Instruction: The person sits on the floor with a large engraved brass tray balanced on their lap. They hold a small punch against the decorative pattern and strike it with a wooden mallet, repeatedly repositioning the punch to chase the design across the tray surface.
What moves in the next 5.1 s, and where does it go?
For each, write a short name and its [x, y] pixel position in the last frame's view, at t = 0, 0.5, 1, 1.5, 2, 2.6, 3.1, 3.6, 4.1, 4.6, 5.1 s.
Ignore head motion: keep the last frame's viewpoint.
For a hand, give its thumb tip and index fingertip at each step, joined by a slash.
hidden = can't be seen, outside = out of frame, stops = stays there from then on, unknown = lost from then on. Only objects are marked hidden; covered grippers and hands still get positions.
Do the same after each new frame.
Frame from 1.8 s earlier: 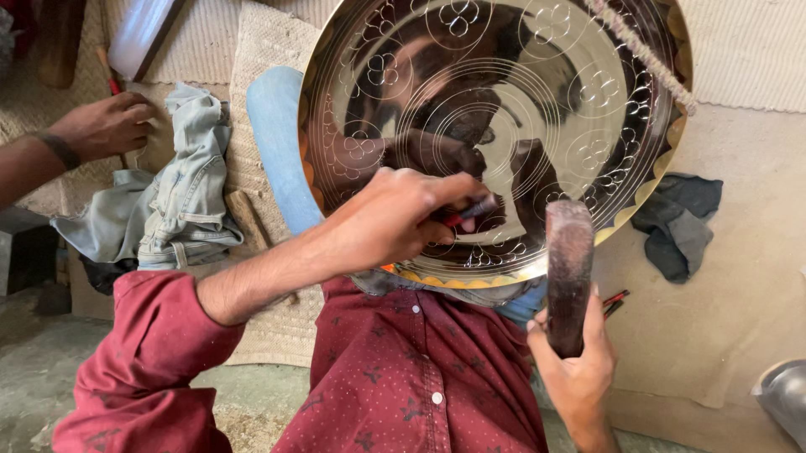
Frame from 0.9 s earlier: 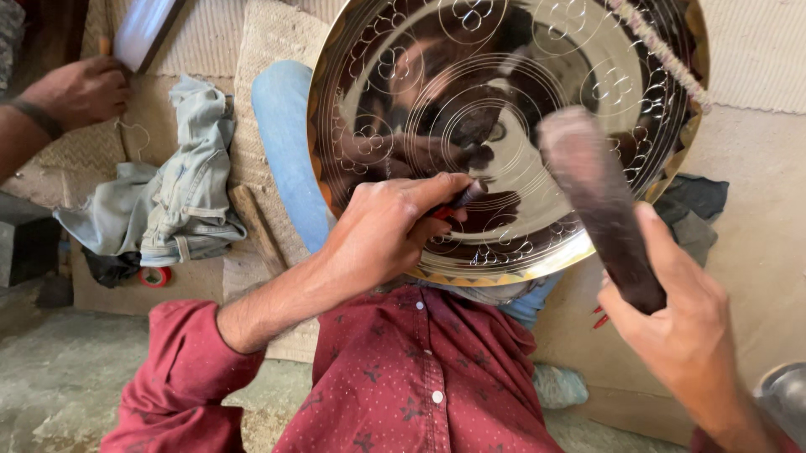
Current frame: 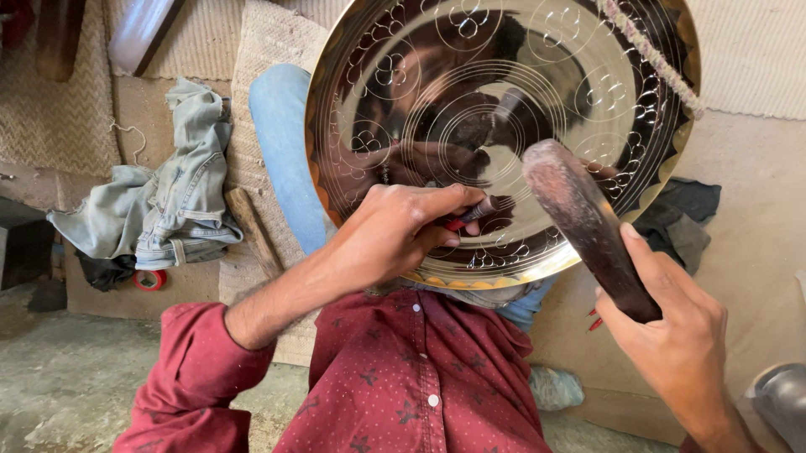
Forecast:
small metal punch with red tape: [469, 215] [456, 200] [419, 206] [424, 199] [447, 211] [491, 244] [483, 278] [438, 196] [434, 200] [412, 216] [406, 212]
dark wooden mallet: [589, 229] [558, 207] [536, 198] [581, 135] [550, 209] [573, 278] [537, 293] [590, 211] [537, 170] [515, 188] [610, 93]
left hand: [453, 235]/[480, 191] [443, 229]/[462, 184] [430, 220]/[410, 184] [435, 220]/[416, 185] [452, 225]/[444, 194] [460, 253]/[507, 239] [452, 293]/[512, 287] [442, 223]/[440, 168] [433, 226]/[435, 174] [430, 226]/[394, 188] [431, 225]/[391, 198]
right hand: [605, 288]/[630, 221] [606, 286]/[603, 201] [607, 249]/[572, 168] [613, 239]/[639, 120] [615, 276]/[587, 190] [555, 335]/[597, 281] [523, 333]/[564, 308] [620, 273]/[637, 213] [610, 249]/[583, 160] [612, 237]/[542, 150] [624, 185]/[660, 62]

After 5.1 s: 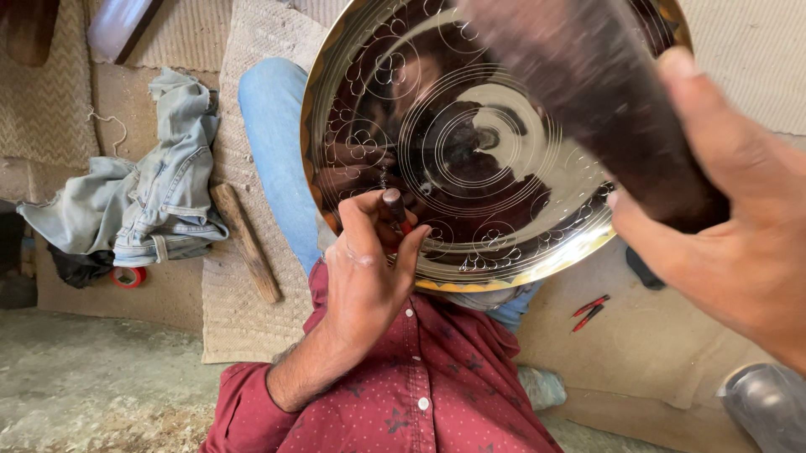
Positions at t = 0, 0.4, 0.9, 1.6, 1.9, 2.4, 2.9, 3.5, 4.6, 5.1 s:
small metal punch with red tape: [398, 213] [413, 207] [441, 214] [493, 241] [483, 252] [475, 274] [464, 286] [481, 275] [447, 204] [462, 205]
dark wooden mallet: [604, 101] [522, 152] [544, 210] [576, 296] [568, 305] [551, 314] [539, 333] [622, 391] [587, 262] [589, 208]
left hand: [422, 226]/[383, 198] [429, 229]/[403, 188] [447, 236]/[439, 190] [474, 256]/[526, 239] [461, 270]/[519, 242] [454, 287]/[518, 276] [435, 289]/[498, 301] [459, 288]/[524, 287] [444, 230]/[449, 178] [449, 236]/[463, 184]
right hand: [615, 191]/[656, 72] [609, 236]/[552, 135] [613, 263]/[576, 178] [529, 349]/[597, 300] [513, 363]/[542, 326] [522, 341]/[560, 337] [517, 342]/[550, 340] [542, 350]/[625, 375] [569, 298]/[621, 275] [601, 280]/[628, 189]

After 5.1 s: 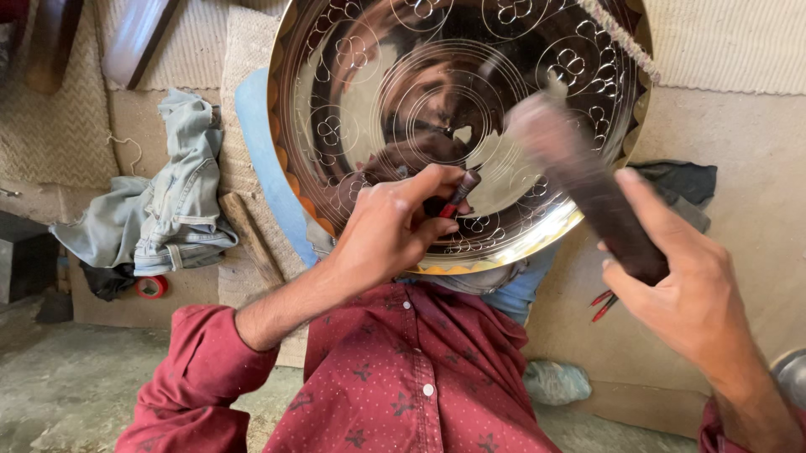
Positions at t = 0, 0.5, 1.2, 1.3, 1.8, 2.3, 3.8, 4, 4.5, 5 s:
small metal punch with red tape: [458, 195] [488, 237] [444, 189] [451, 194] [496, 236] [481, 270] [495, 245] [487, 232] [433, 187] [434, 188]
dark wooden mallet: [588, 189] [615, 253] [632, 154] [552, 203] [629, 250] [549, 303] [690, 347] [558, 270] [602, 191] [534, 137]
left hand: [448, 228]/[457, 174] [469, 253]/[516, 225] [449, 218]/[442, 161] [452, 220]/[448, 166] [476, 254]/[521, 220] [464, 282]/[528, 274] [455, 247]/[522, 227] [466, 231]/[512, 225] [444, 212]/[424, 170] [444, 218]/[426, 174]
right hand: [608, 262]/[626, 165] [580, 306]/[617, 258] [606, 251]/[683, 159] [605, 267]/[584, 187] [586, 311]/[646, 241] [547, 327]/[571, 317] [610, 315]/[756, 341] [551, 312]/[597, 274] [617, 238]/[661, 193] [624, 221]/[560, 135]

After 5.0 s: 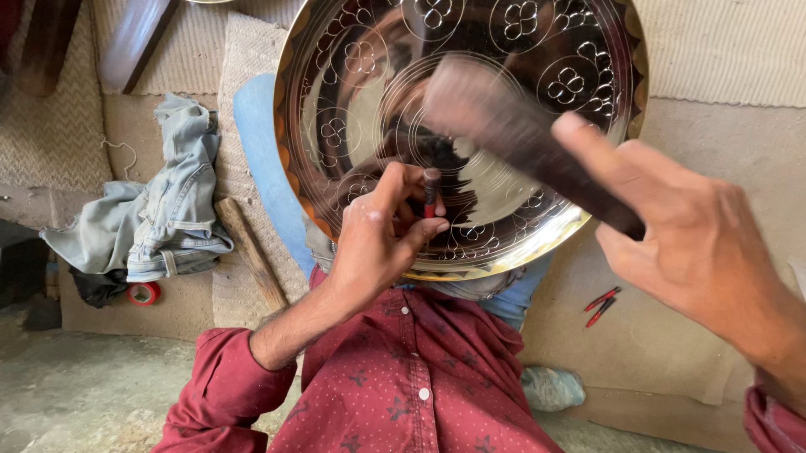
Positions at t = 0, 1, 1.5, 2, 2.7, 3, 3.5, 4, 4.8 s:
small metal punch with red tape: [431, 194] [313, 142] [220, 102] [259, 25] outside outside outside outside [311, 88]
dark wooden mallet: [531, 145] [563, 293] [538, 308] stops
braided rope: hidden hidden hidden hidden [561, 7] outside [525, 5] [514, 30] [512, 24]
left hand: [441, 223]/[423, 180] outside/[443, 442] [255, 113]/[238, 102] outside outside outside outside outside [318, 99]/[318, 64]
right hand: [617, 227]/[555, 143] [544, 275]/[554, 260] [579, 150]/[617, 111] [544, 58]/[548, 46] outside [639, 50]/[630, 52] [592, 141]/[590, 120] [618, 220]/[637, 214] [410, 317]/[419, 242]

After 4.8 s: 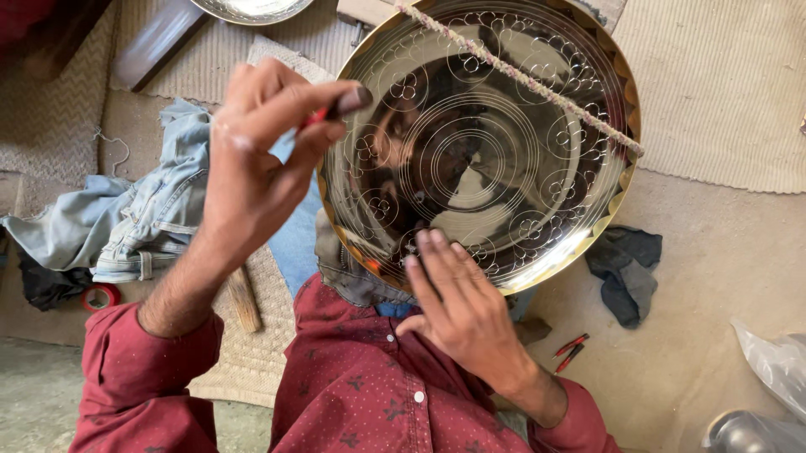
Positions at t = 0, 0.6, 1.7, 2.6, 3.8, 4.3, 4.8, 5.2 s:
small metal punch with red tape: [334, 108] [422, 183] hidden hidden [500, 236] [499, 231] [500, 230] [492, 263]
dark wooden mallet: [531, 331] [531, 331] [675, 280] [667, 292] [657, 354] [612, 275] [576, 266] [555, 322]
left hand: [338, 119]/[346, 88] [430, 211]/[438, 172] [359, 15]/[373, 15] [413, 45]/[459, 46] [476, 245]/[530, 221] [478, 245]/[523, 218] [476, 245]/[523, 216] [467, 265]/[528, 264]
right hand: [394, 344]/[410, 268] [457, 360]/[453, 349] [604, 304]/[635, 270] [551, 280]/[581, 279] [556, 345]/[665, 360] [564, 309]/[608, 272] [562, 313]/[612, 264] [518, 332]/[581, 321]

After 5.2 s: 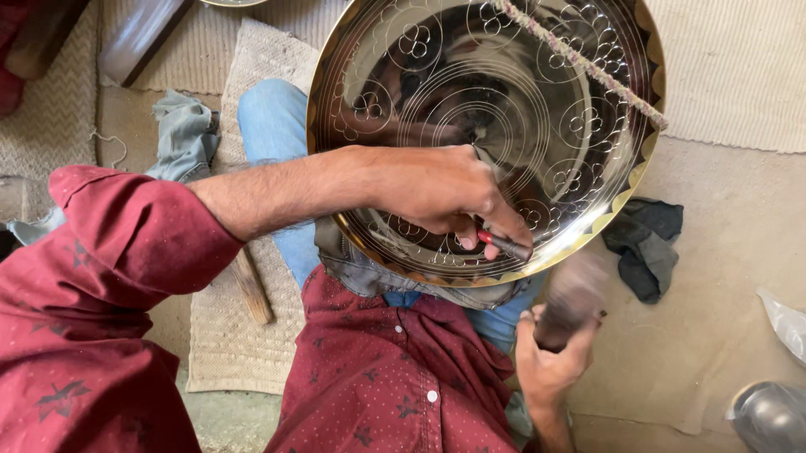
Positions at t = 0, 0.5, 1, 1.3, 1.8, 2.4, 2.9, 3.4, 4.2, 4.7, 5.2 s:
small metal punch with red tape: [502, 244] [493, 261] [515, 205] [506, 223] [505, 212] [475, 172] [453, 166] [494, 204] [493, 248] [497, 224] [493, 195]
dark wooden mallet: [570, 302] [603, 347] [581, 302] [606, 285] [580, 253] [674, 152] [608, 133] [578, 236] [540, 301] [648, 319] [565, 230]
left hand: [477, 247]/[541, 244] [465, 263]/[527, 278] [491, 226]/[539, 203] [479, 238]/[542, 216] [481, 221]/[532, 197] [452, 192]/[484, 148] [450, 188]/[458, 147] [472, 217]/[520, 183] [480, 248]/[527, 251] [469, 237]/[531, 216] [465, 208]/[508, 172]
right hand: [532, 313]/[598, 300] [533, 317]/[590, 321] [533, 305]/[603, 302] [559, 301]/[641, 303] [564, 292]/[616, 261] [614, 241]/[728, 175] [617, 222]/[625, 136] [579, 287]/[637, 227] [515, 315]/[572, 306] [551, 313]/[640, 308] [579, 281]/[637, 225]

